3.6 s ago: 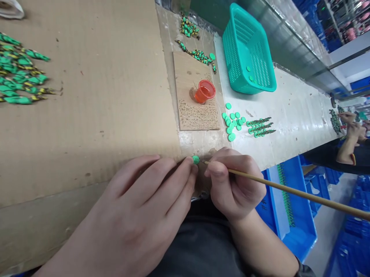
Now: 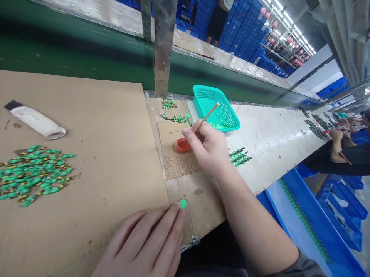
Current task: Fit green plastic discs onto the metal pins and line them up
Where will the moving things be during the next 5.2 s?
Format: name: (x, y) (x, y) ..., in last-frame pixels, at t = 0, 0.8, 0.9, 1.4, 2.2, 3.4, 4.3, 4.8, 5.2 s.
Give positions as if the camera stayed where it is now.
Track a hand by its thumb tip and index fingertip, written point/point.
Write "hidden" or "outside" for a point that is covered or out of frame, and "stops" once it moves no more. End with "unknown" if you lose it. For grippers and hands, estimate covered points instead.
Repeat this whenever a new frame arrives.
wooden stick applicator with metal tip: (203, 121) (241, 214) (237, 211) (234, 209) (223, 124) (227, 178) (233, 207) (234, 207) (237, 206)
left hand: (176, 238)/(187, 218) (173, 251)/(185, 225) (176, 248)/(186, 221) (175, 253)/(187, 224) (177, 247)/(187, 219) (180, 242)/(186, 220) stops
right hand: (182, 128)/(194, 143) (199, 206)/(200, 217) (196, 206)/(198, 216) (192, 207)/(195, 216) (191, 134)/(198, 146) (197, 176)/(196, 185) (196, 208)/(198, 218) (193, 208)/(196, 218) (197, 207)/(198, 215)

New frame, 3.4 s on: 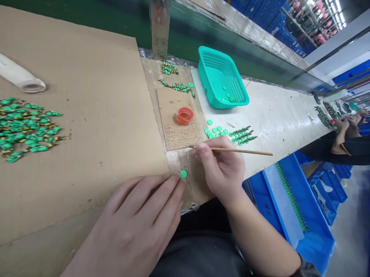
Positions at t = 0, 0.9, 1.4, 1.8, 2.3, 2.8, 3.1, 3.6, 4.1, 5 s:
wooden stick applicator with metal tip: (231, 150) (235, 177) (236, 178) (239, 176) (234, 174) (222, 154) (261, 169) (219, 197) (213, 206) (234, 207)
green plastic disc: (183, 174) (184, 174) (185, 174) (185, 174) (185, 174) (185, 174) (184, 174) (186, 177) (185, 183) (186, 176)
left hand: (178, 206)/(184, 189) (176, 207)/(184, 187) (175, 209)/(183, 188) (177, 208)/(185, 187) (175, 208)/(184, 189) (176, 204)/(188, 184) (177, 203)/(187, 184) (178, 200)/(189, 187) (73, 236)/(96, 213) unknown
right hand: (198, 146)/(196, 156) (195, 176)/(197, 186) (192, 176)/(195, 186) (197, 175)/(198, 183) (189, 175)/(192, 181) (193, 171)/(184, 170) (207, 169)/(209, 170) (197, 181)/(187, 182) (191, 190)/(189, 194) (208, 189)/(205, 188)

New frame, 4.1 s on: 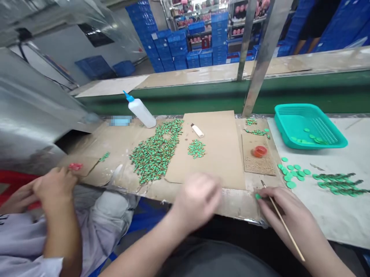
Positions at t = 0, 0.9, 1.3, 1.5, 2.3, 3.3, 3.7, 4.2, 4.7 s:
wooden stick applicator with metal tip: (282, 220) (307, 231) (303, 220) (321, 229) (314, 190) (304, 189) (312, 195) (302, 190) (289, 183)
small green and gold figure with pins: hidden hidden (245, 189) (263, 197) (265, 188) (269, 192) stops
left hand: (213, 183)/(216, 182) (175, 142)/(173, 139) (244, 185)/(234, 181) (260, 197)/(247, 191) (262, 187)/(263, 190) (267, 192)/(268, 193) stops
right hand: (262, 199)/(260, 199) (277, 202)/(275, 201) (254, 197)/(260, 195) (264, 205)/(271, 200) (309, 191)/(312, 184) (299, 194)/(293, 195) (293, 195)/(294, 199) (284, 190)/(281, 186) (279, 187)/(270, 185)

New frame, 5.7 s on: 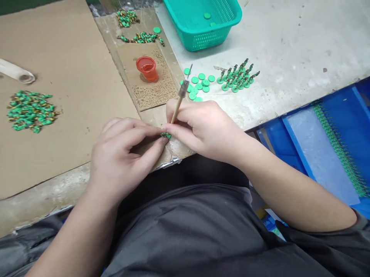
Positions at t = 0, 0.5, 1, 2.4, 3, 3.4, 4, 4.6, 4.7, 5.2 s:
wooden stick applicator with metal tip: (180, 100) (175, 99) (151, 89) (213, 133) (208, 117) (194, 118) (185, 116) (217, 117) (254, 125) (310, 128)
green plastic disc: (168, 136) (167, 137) (165, 138) (171, 154) (170, 134) (173, 134) (175, 131) (176, 127) (192, 119) (229, 88)
small green and gold figure with pins: (165, 135) (165, 135) (163, 135) (157, 139) (166, 131) (169, 132) (172, 128) (176, 124) (193, 115) (236, 79)
left hand: (164, 136)/(164, 136) (163, 136)/(163, 138) (161, 136)/(161, 136) (151, 123)/(155, 143) (164, 136)/(168, 131) (167, 133)/(167, 138) (167, 133)/(164, 143) (174, 124)/(172, 127) (191, 112)/(186, 117) (234, 79)/(225, 88)
right hand: (156, 126)/(171, 140) (153, 124)/(172, 139) (152, 119)/(159, 129) (190, 138)/(190, 148) (183, 128)/(187, 141) (170, 126)/(176, 138) (165, 126)/(173, 138) (198, 120)/(200, 136) (235, 122)/(232, 138) (290, 124)/(282, 137)

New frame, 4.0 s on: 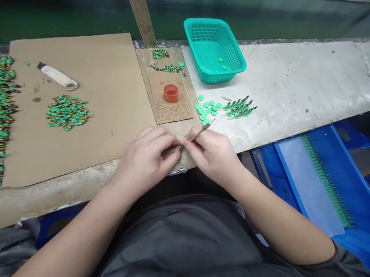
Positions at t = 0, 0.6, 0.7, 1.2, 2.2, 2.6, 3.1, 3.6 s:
wooden stick applicator with metal tip: (198, 134) (224, 138) (252, 148) (295, 156) (279, 157) (237, 135) (256, 142) (237, 104)
green plastic disc: (186, 144) (189, 141) (203, 136) (234, 115) (230, 117) stops
small green and gold figure with pins: (186, 142) (190, 139) (203, 134) (238, 109) (234, 113) stops
green plastic disc: (206, 122) (206, 122) (206, 122) (206, 121) (207, 119) (174, 147) (172, 145) (174, 143)
left hand: (180, 145)/(175, 152) (190, 139)/(186, 141) (204, 131)/(198, 134) (238, 109)/(230, 114) (205, 111)/(200, 113) (166, 149)/(168, 147) (174, 148)/(172, 145) (168, 156)/(175, 148)
right hand: (182, 140)/(186, 150) (210, 139)/(209, 151) (238, 144)/(234, 156) (280, 150)/(274, 161) (272, 159)/(256, 163) (236, 158)/(222, 134) (232, 140)/(214, 131) (214, 109)/(206, 112)

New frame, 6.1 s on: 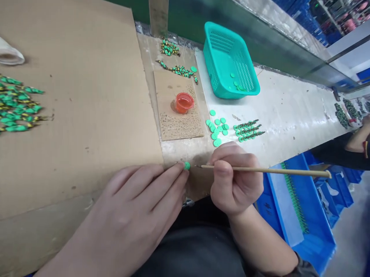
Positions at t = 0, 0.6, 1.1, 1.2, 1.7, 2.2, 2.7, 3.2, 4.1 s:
wooden stick applicator with metal tip: (263, 170) (248, 177) (247, 175) (246, 174) (254, 166) (230, 46) (211, 55) (232, 54) (253, 168)
right hand: (216, 167)/(213, 172) (203, 167)/(201, 179) (201, 166)/(200, 178) (201, 166)/(200, 178) (211, 162)/(208, 172) (198, 62)/(206, 94) (187, 65)/(202, 93) (199, 65)/(207, 97) (206, 169)/(207, 178)

